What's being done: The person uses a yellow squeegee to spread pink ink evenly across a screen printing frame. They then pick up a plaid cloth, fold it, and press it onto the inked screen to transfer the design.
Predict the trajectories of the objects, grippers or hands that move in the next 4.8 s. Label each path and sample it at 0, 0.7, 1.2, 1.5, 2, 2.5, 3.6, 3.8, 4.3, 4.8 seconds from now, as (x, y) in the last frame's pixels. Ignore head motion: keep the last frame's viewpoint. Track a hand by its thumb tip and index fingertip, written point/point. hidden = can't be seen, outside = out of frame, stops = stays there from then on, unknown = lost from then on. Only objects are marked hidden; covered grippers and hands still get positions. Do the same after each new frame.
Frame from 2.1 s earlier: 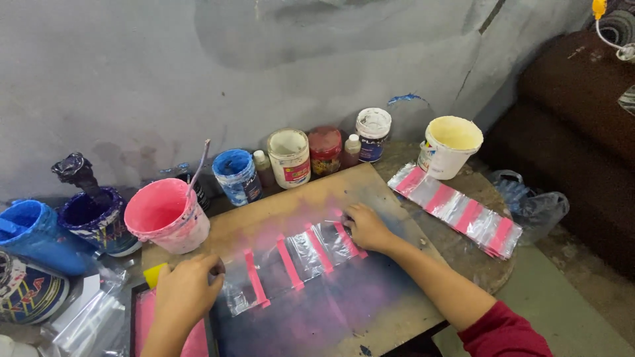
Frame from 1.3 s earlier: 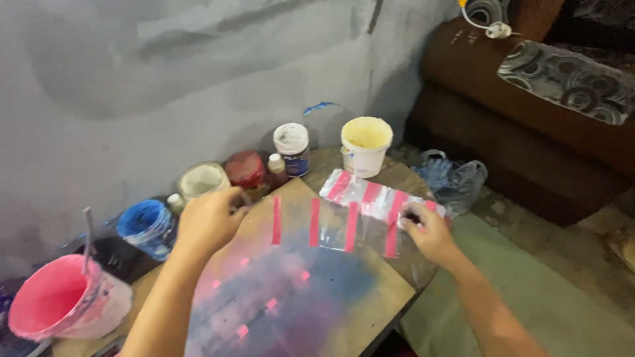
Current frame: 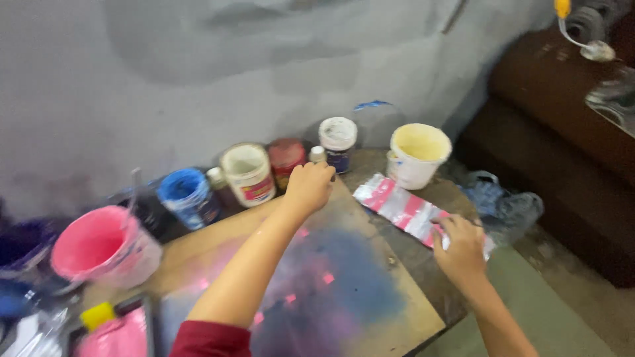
clear plastic sheet with pink stripes: (419, 215) (427, 216) (434, 217) stops
dark plaid cloth: outside outside outside outside (234, 230) (307, 199) (305, 198) (303, 198) (302, 201) (304, 193)
left hand: (329, 189)/(329, 181) outside outside outside (232, 256)/(199, 210) (280, 228)/(295, 205) (296, 235)/(309, 228) (288, 233)/(304, 224) (294, 236)/(303, 230) (290, 230)/(304, 217)
right hand: (434, 232)/(432, 223) (189, 322)/(183, 317) outside (86, 356)/outside (284, 207)/(274, 189) (354, 190)/(344, 189) (345, 223)/(324, 228) (339, 215)/(319, 221) (325, 224)/(317, 224) (316, 209)/(309, 204)

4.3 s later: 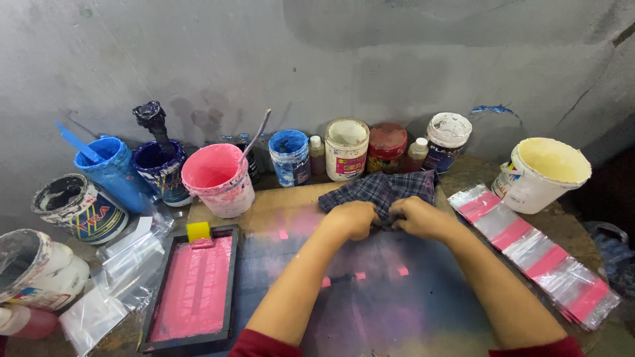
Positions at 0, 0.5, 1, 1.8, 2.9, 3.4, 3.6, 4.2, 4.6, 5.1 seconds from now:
left hand: (365, 224)/(374, 222) (361, 219)/(376, 210) (359, 217)/(374, 210) (370, 222)/(385, 220) (364, 225)/(380, 221) (366, 224)/(380, 221) (367, 219)/(380, 210) (342, 219)/(354, 213) (333, 222)/(339, 217) (331, 217)/(339, 212)
right hand: (396, 224)/(387, 222) (388, 206)/(382, 200) (386, 207)/(381, 202) (397, 217)/(389, 214) (395, 220)/(387, 219) (394, 223)/(387, 220) (395, 208)/(387, 202) (375, 218)/(366, 212) (362, 209)/(356, 202) (357, 216)/(354, 206)

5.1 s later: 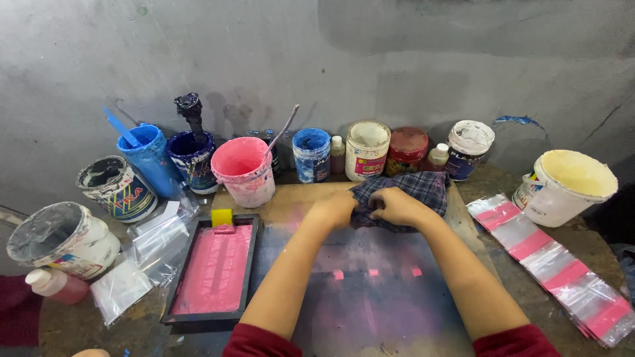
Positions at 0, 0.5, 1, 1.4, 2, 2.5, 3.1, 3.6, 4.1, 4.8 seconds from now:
dark plaid cloth: (400, 192) (400, 195) (401, 195) (395, 196) (395, 194) (397, 193) (396, 192) (397, 192) (397, 193) (383, 199)
left hand: (347, 213)/(354, 209) (357, 224)/(352, 215) (354, 212)/(355, 202) (344, 224)/(349, 220) (341, 226)/(353, 223) (345, 219)/(359, 215) (344, 217)/(355, 212) (348, 216)/(353, 213) (348, 216)/(358, 211) (322, 212)/(335, 216)
right hand: (371, 214)/(369, 205) (367, 224)/(366, 212) (364, 209)/(361, 203) (365, 219)/(364, 214) (367, 212)/(362, 207) (370, 210)/(366, 206) (368, 210)/(366, 206) (371, 209)/(368, 203) (370, 208)/(367, 202) (354, 223)/(348, 220)

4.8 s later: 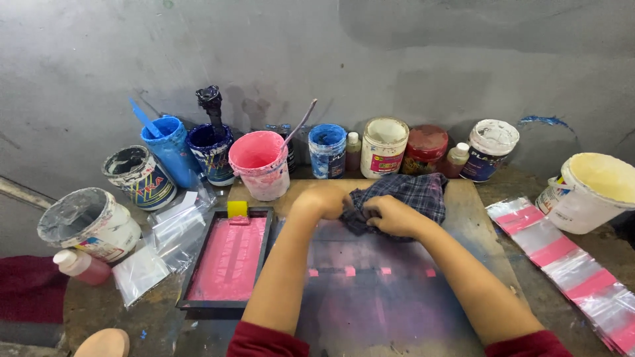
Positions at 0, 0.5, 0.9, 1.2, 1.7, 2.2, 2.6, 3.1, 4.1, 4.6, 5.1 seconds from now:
dark plaid cloth: (399, 197) (387, 167) (376, 198) (381, 200) (376, 190) (375, 192) (373, 198) (365, 196) stops
left hand: (336, 207)/(348, 213) (334, 192)/(336, 183) (329, 190)/(331, 179) (334, 192)/(335, 181) (334, 197)/(338, 188) (347, 209)/(347, 203) (341, 223)/(341, 216) (330, 220)/(334, 220) (327, 214)/(334, 210) (330, 217)/(341, 209) (329, 217)/(341, 211)
right hand: (367, 221)/(362, 217) (404, 165)/(407, 160) (378, 190)/(373, 185) (387, 202)/(386, 191) (360, 220)/(353, 215) (363, 214)/(356, 215) (356, 223)/(348, 227) (366, 222)/(355, 226) (368, 218)/(351, 215) (371, 215)/(355, 211) (366, 218)/(353, 212)

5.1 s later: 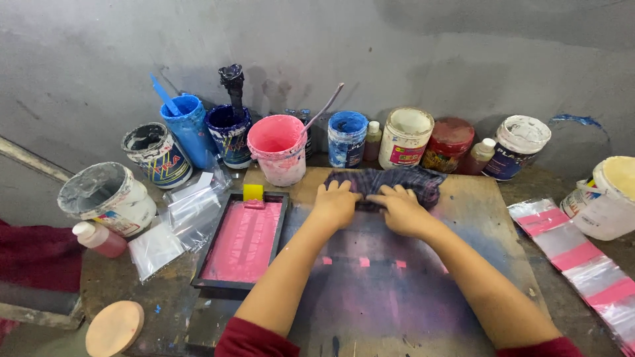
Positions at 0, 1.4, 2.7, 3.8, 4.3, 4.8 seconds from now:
dark plaid cloth: (383, 183) (352, 187) (346, 190) (349, 237) (352, 221) (351, 226)
left hand: (345, 207)/(357, 202) (316, 208)/(316, 203) (305, 211)/(313, 206) (313, 279)/(319, 274) (313, 256)/(320, 248) (308, 267)/(323, 254)
right hand: (383, 211)/(370, 203) (351, 214)/(334, 206) (351, 218)/(332, 214) (372, 273)/(344, 277) (364, 261)/(339, 248) (365, 254)/(340, 252)

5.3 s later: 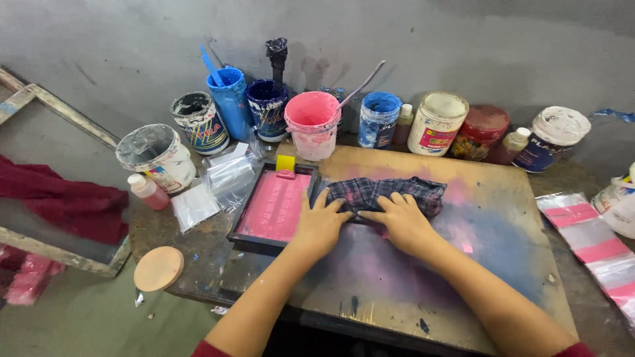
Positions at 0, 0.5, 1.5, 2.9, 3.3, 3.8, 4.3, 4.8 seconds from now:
dark plaid cloth: (383, 195) (378, 203) (412, 201) (423, 194) (444, 214) (453, 218) (451, 215) (447, 213)
left hand: (336, 222)/(350, 216) (332, 247)/(352, 236) (362, 225)/(378, 226) (369, 218)/(387, 219) (389, 230)/(409, 238) (400, 231)/(419, 241) (395, 230)/(413, 239) (391, 228)/(409, 236)
right hand: (386, 232)/(366, 217) (388, 237)/(368, 231) (421, 234)/(399, 235) (434, 225)/(406, 221) (470, 244)/(435, 243) (473, 242)/(442, 250) (463, 239)/(435, 242) (456, 234)/(427, 237)

